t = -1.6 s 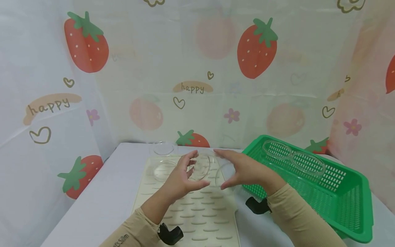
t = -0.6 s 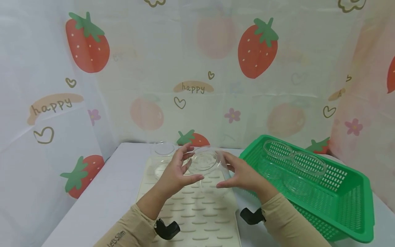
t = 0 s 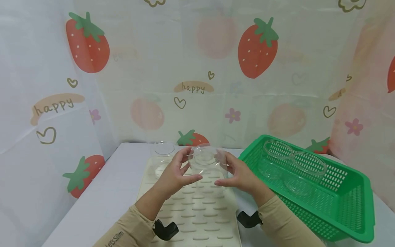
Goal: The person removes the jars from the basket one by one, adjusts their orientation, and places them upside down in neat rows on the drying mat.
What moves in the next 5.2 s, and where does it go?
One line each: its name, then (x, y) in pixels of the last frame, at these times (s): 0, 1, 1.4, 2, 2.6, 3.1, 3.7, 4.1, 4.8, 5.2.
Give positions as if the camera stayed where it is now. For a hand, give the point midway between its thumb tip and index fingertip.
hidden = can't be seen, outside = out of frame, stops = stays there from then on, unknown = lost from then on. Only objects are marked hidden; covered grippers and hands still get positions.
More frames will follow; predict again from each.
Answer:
clear plastic jar: (207, 167) (198, 156) (199, 153) (201, 153) (203, 156) stops
left hand: (195, 159) (183, 153) stops
right hand: (211, 164) (201, 155) (203, 151) (205, 151) (206, 154) (206, 153) (209, 144) (213, 137) (230, 126) (239, 125)

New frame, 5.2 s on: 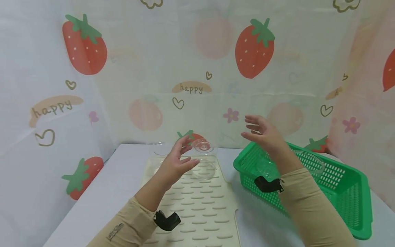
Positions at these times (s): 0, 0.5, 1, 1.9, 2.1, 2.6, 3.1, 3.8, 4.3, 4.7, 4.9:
left hand: (193, 145) (207, 141) (227, 146) (250, 158) (250, 159) (249, 162) (248, 162) (246, 162) (245, 162) stops
right hand: (238, 125) (265, 125) (293, 134) (302, 150) (303, 152) (301, 159) (301, 162) (297, 157) stops

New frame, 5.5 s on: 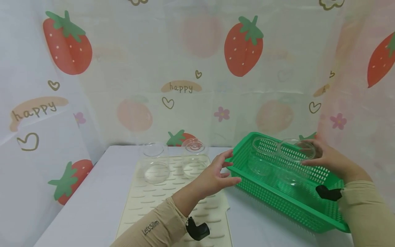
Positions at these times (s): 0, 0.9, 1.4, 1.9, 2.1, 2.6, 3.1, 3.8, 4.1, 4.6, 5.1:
clear plastic jar: (293, 164) (289, 145) (270, 141) (247, 142) (239, 145) (223, 149) (215, 150) (212, 151) (210, 151) (206, 153) (205, 155)
left hand: (232, 160) (227, 156) (220, 154) (209, 152) (204, 152) (198, 154) (192, 154) (195, 157) (194, 155) (189, 154) (187, 156)
right hand: (290, 150) (288, 137) (272, 134) (251, 137) (245, 139) (234, 142) (230, 143) (227, 144) (227, 144) (226, 142) (229, 138)

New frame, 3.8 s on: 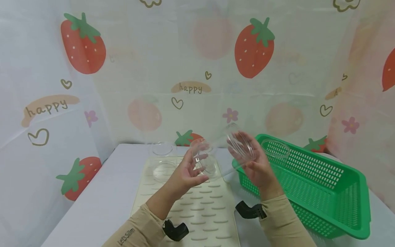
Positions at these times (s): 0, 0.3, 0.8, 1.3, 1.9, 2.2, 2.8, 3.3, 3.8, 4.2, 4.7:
clear plastic jar: (222, 152) (220, 152) (216, 153) (214, 155) (215, 164) (216, 166) (214, 172) (212, 177) (212, 177) (210, 174) (202, 165)
left hand: (205, 157) (203, 155) (198, 154) (196, 156) (198, 160) (199, 161) (199, 161) (201, 164) (201, 162) (197, 160) (190, 158)
right hand: (238, 145) (237, 144) (235, 143) (239, 139) (224, 147) (220, 153) (215, 165) (213, 172) (213, 171) (213, 168) (206, 164)

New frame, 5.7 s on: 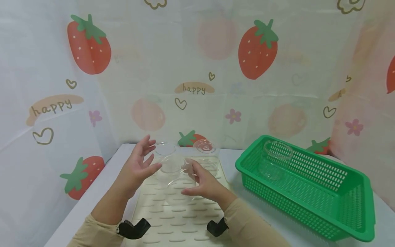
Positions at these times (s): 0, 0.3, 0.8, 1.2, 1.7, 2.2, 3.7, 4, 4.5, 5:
clear plastic jar: (177, 178) (168, 186) (162, 193) stops
left hand: (156, 148) (150, 145) (153, 147) (154, 148) (154, 149) (155, 149) (211, 147) (217, 152) (229, 155) (234, 157)
right hand: (181, 172) (172, 177) (167, 184) (168, 188) (172, 182) (184, 165) (252, 132) (267, 130) (278, 134) (279, 141)

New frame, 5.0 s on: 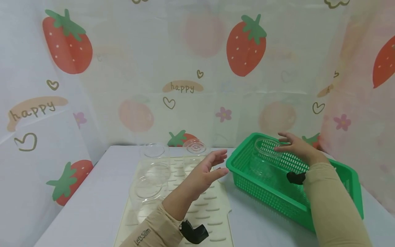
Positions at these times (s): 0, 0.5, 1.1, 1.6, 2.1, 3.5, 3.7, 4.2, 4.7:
clear plastic jar: (265, 158) (265, 158) (264, 159) (259, 159) (257, 160) (265, 152) (265, 147) (261, 136) (248, 140)
right hand: (269, 139) (269, 144) (266, 152) (261, 149) (256, 147) (259, 136) (259, 134) (259, 127) (250, 132)

